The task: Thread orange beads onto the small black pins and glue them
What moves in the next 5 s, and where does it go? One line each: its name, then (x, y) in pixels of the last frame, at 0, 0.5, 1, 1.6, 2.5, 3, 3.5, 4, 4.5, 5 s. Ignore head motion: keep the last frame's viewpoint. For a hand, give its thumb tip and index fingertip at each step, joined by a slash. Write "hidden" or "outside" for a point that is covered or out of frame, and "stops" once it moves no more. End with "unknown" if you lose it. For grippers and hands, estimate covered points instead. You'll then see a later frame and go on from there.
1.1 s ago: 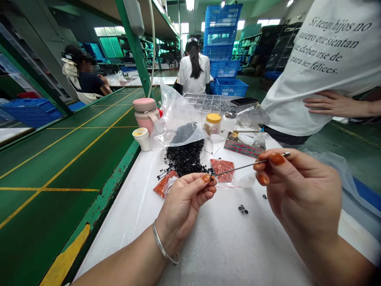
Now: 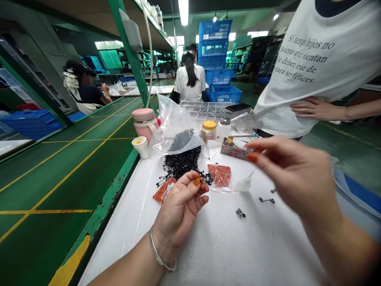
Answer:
small pin with black ends: (201, 182) (210, 190) (212, 191) (215, 190) (212, 190) stops
left hand: (201, 182)/(196, 176) (209, 187)/(204, 177) (214, 189)/(209, 183) (215, 192)/(212, 188) (217, 195)/(213, 192) (215, 192)/(217, 195) (216, 194)/(218, 198) (215, 191)/(217, 197) (215, 191)/(216, 193) (213, 191)/(209, 186)
right hand: (251, 153)/(249, 144) (217, 191)/(213, 192) (220, 194)/(215, 194) (219, 191)/(215, 190) (222, 198)/(213, 193) (218, 190)/(214, 190) (220, 190)/(217, 193) (219, 189)/(216, 191) (218, 187)/(215, 189) (215, 187)/(210, 192)

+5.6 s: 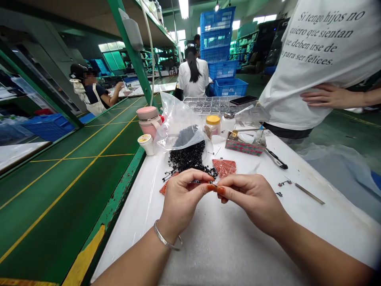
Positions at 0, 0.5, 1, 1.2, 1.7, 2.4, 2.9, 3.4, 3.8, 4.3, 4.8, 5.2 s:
small pin with black ends: (214, 185) (215, 186) (216, 184) (216, 184) (215, 182) (214, 183) (215, 193) (216, 198) (215, 201) stops
left hand: (216, 184)/(215, 182) (218, 187)/(213, 185) (218, 186)/(210, 179) (218, 186)/(213, 175) (216, 186)/(212, 176) (215, 186)/(215, 181) (220, 190)/(212, 168) (221, 194)/(209, 171) (222, 194)/(209, 176) (221, 194)/(205, 175) (220, 196)/(206, 174) (221, 197)/(206, 176)
right hand: (217, 188)/(216, 197) (219, 190)/(217, 198) (221, 189)/(218, 196) (220, 189)/(217, 196) (220, 187)/(214, 184) (218, 184)/(217, 184) (224, 188)/(218, 187) (221, 189)/(218, 192) (221, 190)/(217, 193) stops

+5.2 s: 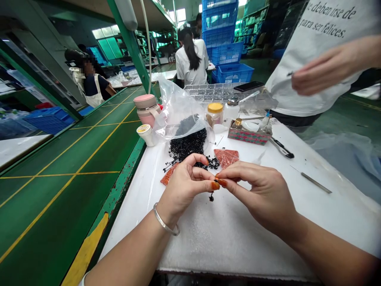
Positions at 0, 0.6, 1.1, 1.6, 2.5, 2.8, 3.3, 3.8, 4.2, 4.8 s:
small pin with black ends: (213, 189) (214, 186) (215, 187) (214, 187) (214, 188) (213, 190) (213, 188) (209, 179) (213, 175) (217, 172)
left hand: (223, 186)/(208, 165) (220, 181)/(207, 163) (220, 181)/(207, 163) (219, 179)/(204, 163) (221, 180)/(206, 165) (222, 181)/(209, 165) (223, 180)/(205, 165) (216, 173)/(211, 159) (216, 172)/(211, 166) (217, 174)/(217, 169)
right hand: (222, 179)/(216, 182) (221, 178)/(215, 178) (219, 178)/(216, 180) (218, 176)/(216, 180) (220, 178)/(217, 181) (218, 178)/(216, 180) (218, 177)/(216, 183) (218, 172)/(216, 173) (211, 180)/(208, 180) (219, 173)/(212, 178)

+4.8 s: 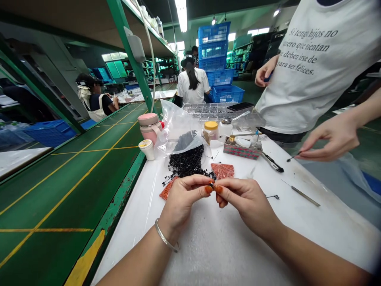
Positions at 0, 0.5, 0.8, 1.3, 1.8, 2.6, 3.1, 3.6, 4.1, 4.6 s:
small pin with black ends: (213, 186) (214, 186) (214, 185) (214, 185) (221, 177) (301, 104) (302, 103) (308, 93) hidden hidden
left hand: (214, 188)/(214, 183) (214, 188)/(214, 185) (212, 185)/(212, 183) (213, 185)/(213, 185) (212, 183)/(210, 176) (215, 186)/(215, 185) (215, 185)/(214, 185) (212, 184)/(209, 181) (211, 184)/(208, 180) (217, 193)/(217, 190)
right hand: (215, 187)/(209, 191) (215, 189)/(210, 188) (214, 189)/(213, 187) (215, 185)/(212, 187) (226, 173)/(222, 176) (304, 95)/(300, 100) (305, 89)/(302, 92) (300, 92)/(309, 87) (303, 117)/(304, 113) (275, 197)/(272, 199)

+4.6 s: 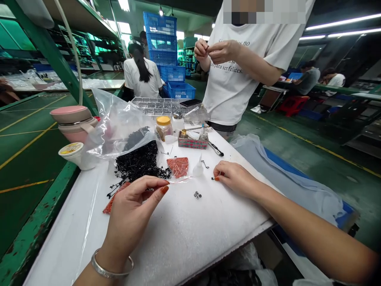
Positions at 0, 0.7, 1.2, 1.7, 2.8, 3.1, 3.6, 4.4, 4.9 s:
small pin with black ends: (215, 177) (165, 191) (172, 188) (169, 189) (170, 195) (165, 194) (168, 191) (167, 190) (165, 192)
left hand: (167, 189)/(167, 186) (173, 193)/(169, 188) (173, 194)/(167, 191) (173, 192)/(166, 189) (175, 192)/(177, 190) (164, 194)/(173, 191) (164, 192)/(173, 192) (167, 191)/(171, 184) (171, 196)/(170, 185)
right hand: (217, 178)/(216, 180) (171, 196)/(171, 191) (179, 192)/(176, 189) (177, 196)/(174, 183) (176, 192)/(171, 186) (173, 196)/(172, 185) (171, 192)/(173, 189) (175, 193)/(173, 192) (174, 190)/(175, 192)

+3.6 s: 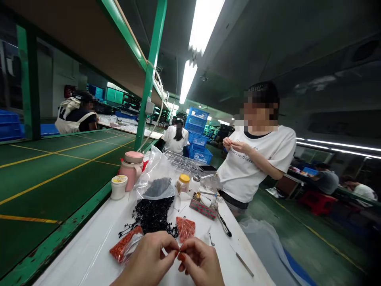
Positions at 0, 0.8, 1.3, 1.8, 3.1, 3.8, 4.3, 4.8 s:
left hand: (173, 251)/(180, 256) (179, 250)/(183, 245) (183, 256)/(184, 245) (182, 252)/(182, 244) (182, 254)/(181, 245) (182, 255)/(180, 249) (184, 259)/(180, 248) (184, 259)/(182, 253)
right hand: (179, 255)/(179, 254) (184, 257)/(182, 256) (187, 251)/(185, 255) (189, 255)/(186, 251) (190, 250)/(188, 249) (188, 254)/(186, 252) (187, 253)/(184, 253) (186, 255)/(184, 257)

